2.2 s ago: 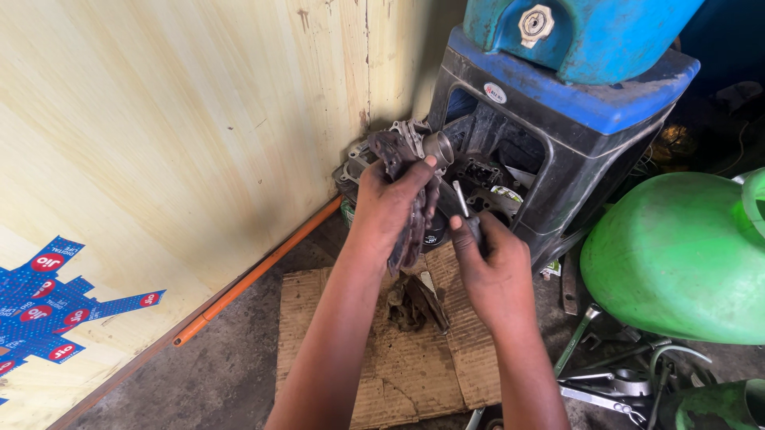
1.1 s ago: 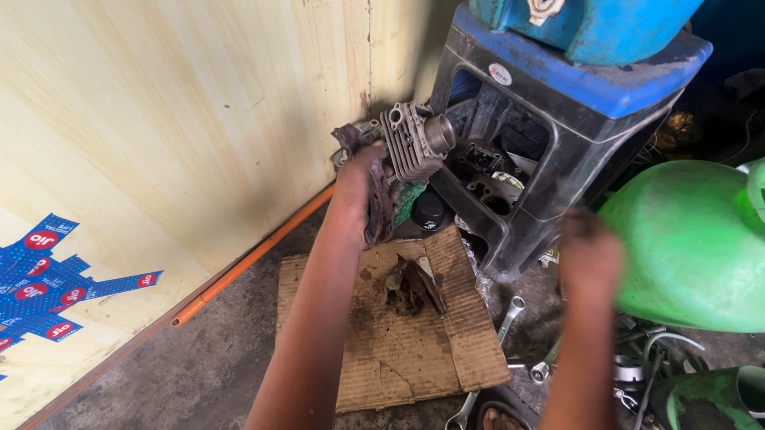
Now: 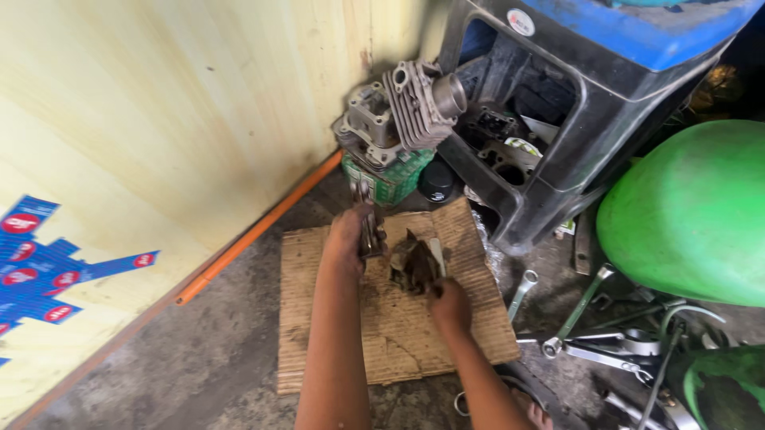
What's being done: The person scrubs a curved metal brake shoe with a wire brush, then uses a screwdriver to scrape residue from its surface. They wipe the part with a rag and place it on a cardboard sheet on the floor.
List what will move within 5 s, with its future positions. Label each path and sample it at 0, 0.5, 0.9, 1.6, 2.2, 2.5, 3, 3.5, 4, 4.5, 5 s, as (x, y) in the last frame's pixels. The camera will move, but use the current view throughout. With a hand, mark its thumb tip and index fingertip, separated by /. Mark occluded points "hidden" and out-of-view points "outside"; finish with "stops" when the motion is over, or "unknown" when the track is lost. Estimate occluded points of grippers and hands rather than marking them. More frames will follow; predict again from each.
curved metal brake shoe: (365, 225) (401, 127) (410, 148) (404, 124) (386, 133) (404, 142) (420, 160) (438, 156) (435, 151) (419, 133) (430, 163)
dirty brown rag: (414, 265) (485, 224) (449, 242) (487, 254) (406, 276) (435, 232) (448, 299) (444, 290) (458, 305) (421, 255) (453, 291)
left hand: (368, 204)/(373, 208) (413, 127)/(409, 109) (422, 135)/(418, 118) (389, 119)/(397, 109) (378, 133)/(379, 119) (394, 144)/(387, 127) (424, 166)/(417, 143) (425, 145)/(424, 136) (426, 168)/(424, 148) (400, 109)/(396, 111) (412, 141)/(415, 145)
right hand: (426, 287)/(434, 280) (481, 115)/(479, 115) (483, 126)/(465, 125) (510, 111)/(462, 83) (442, 118)/(422, 108) (431, 143)/(421, 128) (440, 142)/(438, 138) (444, 161)/(433, 128) (449, 150)/(435, 147) (447, 187)/(432, 167) (450, 195)/(437, 193)

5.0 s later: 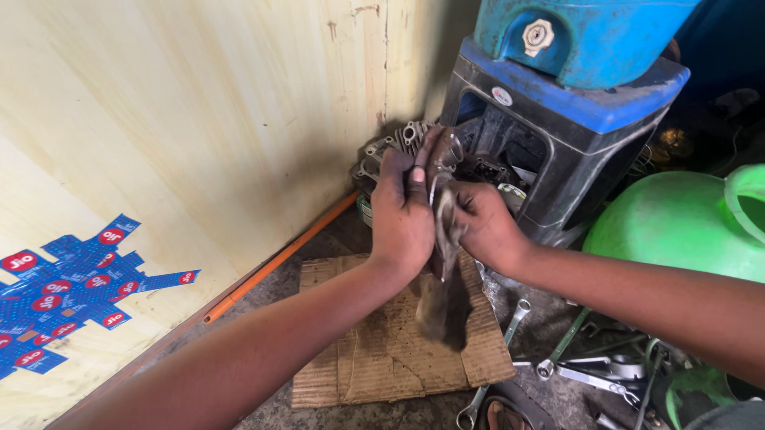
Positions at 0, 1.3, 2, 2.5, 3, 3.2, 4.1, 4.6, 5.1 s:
curved metal brake shoe: (428, 179) (421, 136) (420, 140) (430, 149) (437, 175) (430, 164) (450, 181) (456, 186) (447, 174)
dirty brown rag: (445, 263) (461, 241) (436, 224) (476, 249) (459, 249) (483, 213) (465, 198) (464, 222) (476, 189)
left hand: (415, 163)/(416, 166) (421, 119)/(407, 117) (437, 133)/(400, 122) (442, 141)/(416, 128) (444, 169)/(429, 150) (436, 158)/(425, 141) (456, 187)/(456, 165) (464, 189)/(459, 174) (456, 183)/(453, 170)
right hand: (444, 208)/(434, 207) (446, 167)/(443, 184) (452, 199)/(440, 184) (450, 180)/(441, 198) (458, 196)/(451, 210) (495, 139)/(489, 139) (481, 141)/(476, 117) (475, 163)/(477, 130) (478, 150)/(469, 134)

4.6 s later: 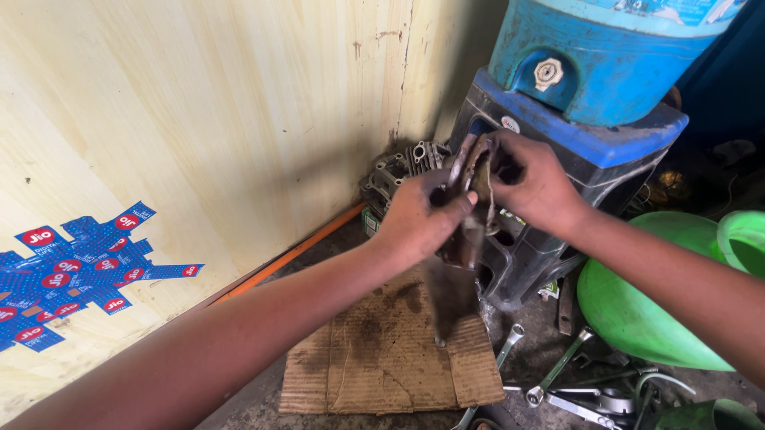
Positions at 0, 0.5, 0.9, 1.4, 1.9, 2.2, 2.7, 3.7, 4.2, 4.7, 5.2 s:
curved metal brake shoe: (464, 197) (455, 185) (466, 215) (452, 205) (443, 202) (443, 213) (439, 169) (383, 187) (329, 194) (269, 200) (275, 206)
dirty brown rag: (469, 233) (496, 201) (498, 184) (486, 192) (483, 219) (498, 212) (467, 206) (441, 245) (392, 297) stops
stained cardboard sheet: (388, 340) (388, 340) (388, 340) (388, 340) (388, 340) (388, 340) (388, 340) (388, 340) (388, 340) (382, 324) (362, 312)
flat pale metal blade: (442, 310) (442, 310) (442, 310) (442, 310) (442, 310) (442, 310) (442, 310) (442, 310) (442, 310) (442, 310) (421, 292)
left hand: (471, 200)/(467, 186) (464, 194)/(461, 182) (475, 200)/(480, 196) (461, 185)/(466, 184) (458, 190)/(465, 182) (455, 191)/(456, 201) (442, 179)/(456, 162) (378, 223)/(375, 209) (316, 221)/(310, 206) (259, 227)/(251, 206) (260, 232)/(258, 211)
right hand: (482, 177)/(486, 146) (487, 164)/(478, 148) (492, 161)/(495, 159) (476, 167)/(487, 155) (462, 171)/(452, 162) (472, 198)/(472, 164) (455, 165)/(443, 152) (459, 204)/(451, 200) (453, 300)/(453, 280) (440, 310)/(453, 291) (415, 327)/(428, 306)

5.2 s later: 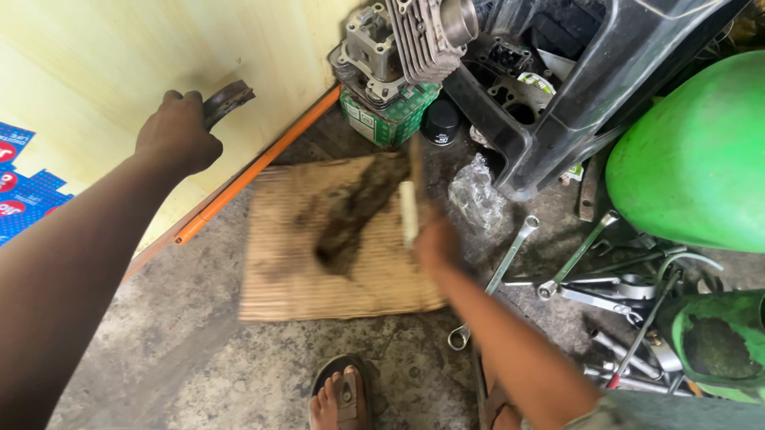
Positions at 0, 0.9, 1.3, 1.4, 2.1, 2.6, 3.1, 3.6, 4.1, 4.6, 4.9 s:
curved metal brake shoe: (219, 105) (211, 104) (220, 106) (222, 105) (308, 181) (372, 231) (415, 235) (415, 246) (410, 241) (387, 238) (388, 230)
stained cardboard sheet: (342, 236) (349, 230) (341, 239) (341, 239) (346, 236) (367, 226) (380, 227) stops
long silver ring spanner: (496, 279) (496, 279) (498, 277) (512, 273) (527, 259) stops
small rusty scraping tool: hidden hidden (469, 299) (469, 299) (442, 269) (421, 246) (450, 229) (443, 206) (434, 238) (412, 247) (404, 245)
left hand: (206, 143)/(199, 114) (194, 145)/(184, 113) (203, 143)/(192, 109) (203, 143)/(195, 111) (293, 193)/(286, 156) (367, 243)/(371, 232) (405, 248)/(404, 245) (405, 259)/(399, 244) (404, 257)/(389, 263) (393, 261)/(372, 261) (402, 279)/(373, 215)
right hand: (417, 239)/(431, 215) (444, 211)/(441, 221) (477, 282)/(479, 275) (477, 284)/(485, 272) (435, 241)/(441, 234) (417, 257)/(421, 247) (437, 234)/(443, 240) (439, 213)/(445, 218) (421, 235)/(432, 237) (402, 249)/(414, 247) (392, 250)/(399, 245)

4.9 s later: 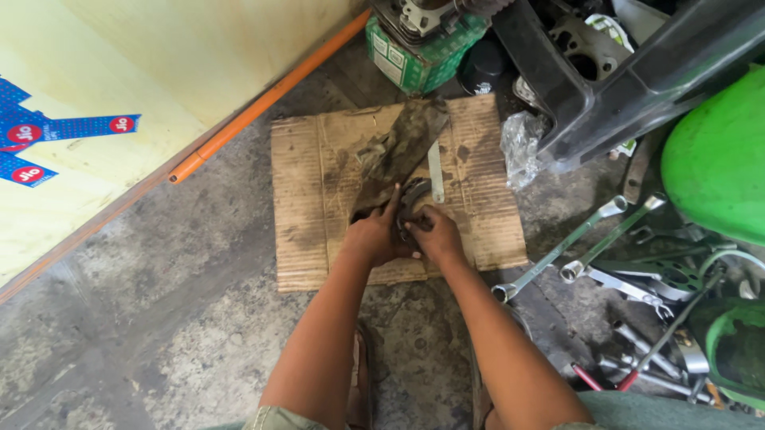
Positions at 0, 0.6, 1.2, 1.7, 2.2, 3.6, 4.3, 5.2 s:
curved metal brake shoe: (406, 203) (418, 207) (423, 209) (425, 208) (425, 213) (423, 216) (418, 219) (415, 220)
dirty brown rag: (399, 155) (399, 155) (399, 155) (399, 155) (399, 155) (399, 155) (403, 169) (396, 50)
small rusty scraping tool: (418, 221) (435, 229) (428, 231) (432, 229) hidden (452, 213) (441, 214) (437, 216)
left hand: (417, 259)/(391, 184) (416, 259)/(415, 190) (410, 261)/(426, 191) (410, 262)/(429, 191) (408, 264)/(428, 195) (410, 261)/(432, 193) (382, 153)/(380, 149) outside
right hand: (406, 225)/(414, 221) (421, 230)/(427, 227) (418, 232)/(421, 224) (424, 227)/(425, 221) (420, 236)/(422, 226) (439, 209)/(443, 207) (438, 209)/(444, 208) (435, 209)/(440, 202)

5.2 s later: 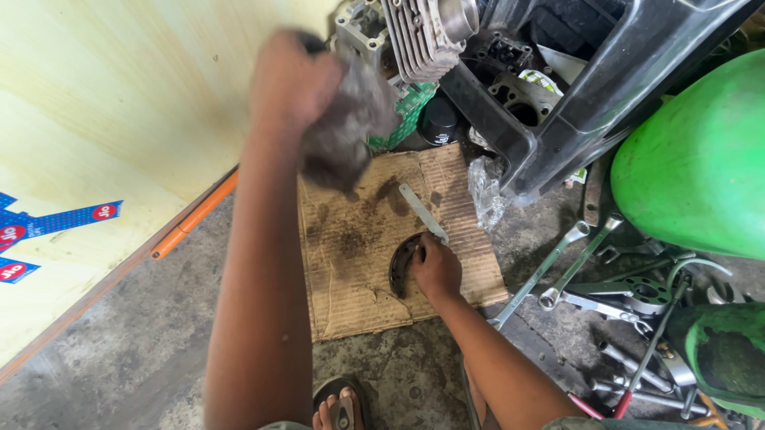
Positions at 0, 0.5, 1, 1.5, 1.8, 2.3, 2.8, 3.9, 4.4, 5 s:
dirty brown rag: (347, 119) (341, 132) (289, 162) (311, 223) (320, 217) (307, 217) (322, 179) (345, 193) (316, 230) (316, 230)
left hand: (337, 68)/(321, 62) (320, 111)/(310, 100) (260, 103)/(251, 104) (314, 222)/(284, 221) (345, 239)/(332, 225) (347, 228)/(313, 222) (340, 189)/(311, 185) (359, 211)/(334, 190) (393, 239)/(379, 235) (401, 306)/(408, 243)

